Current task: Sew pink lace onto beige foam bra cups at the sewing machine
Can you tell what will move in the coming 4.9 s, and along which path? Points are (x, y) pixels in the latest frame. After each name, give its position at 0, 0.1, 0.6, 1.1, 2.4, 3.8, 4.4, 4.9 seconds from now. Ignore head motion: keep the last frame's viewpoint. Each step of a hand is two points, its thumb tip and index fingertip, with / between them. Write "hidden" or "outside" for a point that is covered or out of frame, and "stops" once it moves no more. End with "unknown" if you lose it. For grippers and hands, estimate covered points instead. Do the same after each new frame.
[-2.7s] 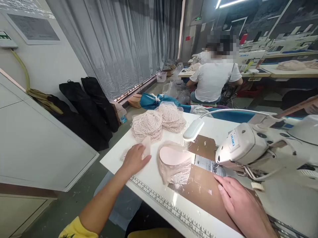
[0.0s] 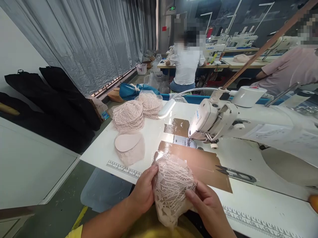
beige foam bra cup with pink lace: (173, 187) (173, 190) (184, 188) (180, 195) (175, 163) (172, 139) (172, 137) (176, 169)
left hand: (158, 165)/(167, 166) (158, 165)/(172, 166) (157, 181)/(159, 182) (183, 199)/(178, 192) (166, 145)/(160, 152) (187, 148)/(189, 146) (182, 145)/(187, 141) (176, 152)/(184, 154)
right hand: (189, 184)/(182, 186) (185, 185)/(182, 189) (196, 182)/(198, 186) (186, 181)/(184, 187) (201, 163)/(195, 163) (199, 157)/(187, 149) (199, 156)/(188, 150) (197, 159)/(187, 155)

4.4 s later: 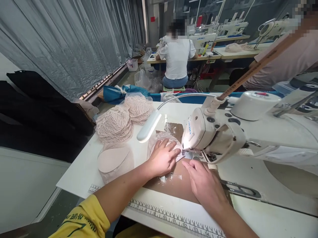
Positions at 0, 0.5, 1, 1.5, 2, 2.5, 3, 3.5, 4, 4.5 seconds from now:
beige foam bra cup with pink lace: (164, 148) (168, 193) (168, 193) (169, 188) (174, 191) (171, 184) (167, 169) (167, 170) (164, 167) (164, 166)
left hand: (175, 158)/(181, 151) (167, 172)/(178, 174) unknown
right hand: (195, 171)/(183, 162) (193, 176)/(181, 171) (190, 177)/(180, 175) (192, 177)/(184, 178) (195, 171)/(184, 165) (195, 169)/(185, 161) (199, 172)/(188, 167) (196, 192)/(184, 188) (199, 198)/(184, 189) (200, 192)/(185, 181)

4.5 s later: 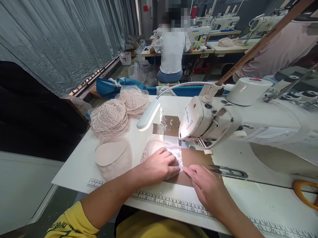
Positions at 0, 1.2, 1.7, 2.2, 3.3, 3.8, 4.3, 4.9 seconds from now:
beige foam bra cup with pink lace: (162, 156) (162, 142) (162, 137) (161, 134) (169, 168) (169, 168) (165, 158) (165, 148)
left hand: (175, 170)/(180, 169) (171, 153)/(179, 146) (174, 153)/(181, 150) (170, 147)/(179, 144) (177, 161)/(178, 156) (176, 159)/(179, 153) (174, 158)/(180, 151) (174, 155)/(180, 149)
right hand: (196, 177)/(183, 169) (193, 161)/(180, 153) (192, 158)/(180, 150) (191, 155)/(180, 148) (192, 155)/(181, 150) (191, 156)/(180, 152) (192, 158)/(181, 151) (190, 155)/(180, 148)

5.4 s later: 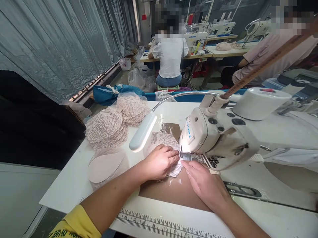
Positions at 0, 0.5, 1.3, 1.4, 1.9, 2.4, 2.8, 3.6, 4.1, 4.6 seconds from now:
left hand: (174, 165)/(181, 159) (173, 181)/(172, 181) (178, 173)/(182, 167) (178, 173)/(182, 165) (178, 172)/(181, 166) (178, 172)/(177, 168) (179, 174)/(174, 172) (178, 173)/(177, 169) (178, 175)/(179, 171) (177, 177)/(178, 171)
right hand: (192, 169)/(181, 162) (193, 167)/(184, 160) (192, 171)/(180, 164) (193, 170)/(181, 162) (192, 175)/(180, 168) (194, 169)/(182, 160) (194, 172)/(182, 164) (195, 173)/(183, 164) (198, 173)/(183, 167) (198, 172)/(181, 164)

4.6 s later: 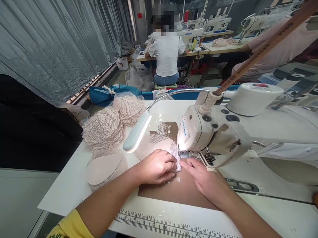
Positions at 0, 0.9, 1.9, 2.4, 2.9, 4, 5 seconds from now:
beige foam bra cup with pink lace: (158, 149) (158, 148) (157, 148) (157, 145) (150, 141) (149, 138) (149, 138)
beige foam bra cup with pink lace: (106, 169) (106, 169) (106, 169) (106, 169) (106, 169) (107, 198) (169, 191)
left hand: (176, 175)/(176, 169) (176, 174)/(180, 164) (177, 174)/(180, 167) (173, 165)/(177, 158) (165, 150)/(169, 145) (98, 193)/(99, 186) (177, 170)/(176, 171)
right hand: (196, 169)/(179, 163) (198, 168)/(180, 161) (193, 170)/(180, 163) (189, 166)/(179, 158) (188, 169)/(179, 161) (188, 170)/(180, 163) (188, 172)/(185, 177)

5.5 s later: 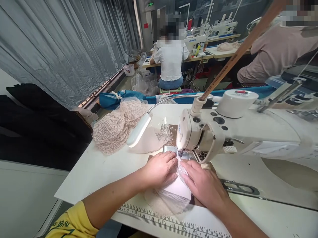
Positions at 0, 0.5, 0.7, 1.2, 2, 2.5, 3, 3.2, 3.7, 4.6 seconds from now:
beige foam bra cup with pink lace: (170, 186) (168, 184) (166, 181) (165, 176) (160, 169) (160, 169) (162, 165) (162, 164) (162, 160) (163, 158)
left hand: (177, 174)/(180, 160) (179, 175)/(180, 156) (173, 172)/(178, 157) (177, 172)/(177, 167) (174, 166)/(181, 163) (173, 167)/(181, 161) (172, 164)/(181, 160) (173, 163)/(182, 160) (173, 164)/(179, 156) (174, 168)/(181, 162)
right hand: (186, 172)/(181, 162) (186, 169)/(182, 162) (188, 168)/(182, 162) (190, 170)/(180, 166) (189, 165)/(183, 158) (189, 167)/(180, 160) (190, 165)/(179, 159) (189, 167)/(180, 161) (188, 166)/(179, 159) (193, 170)/(178, 163)

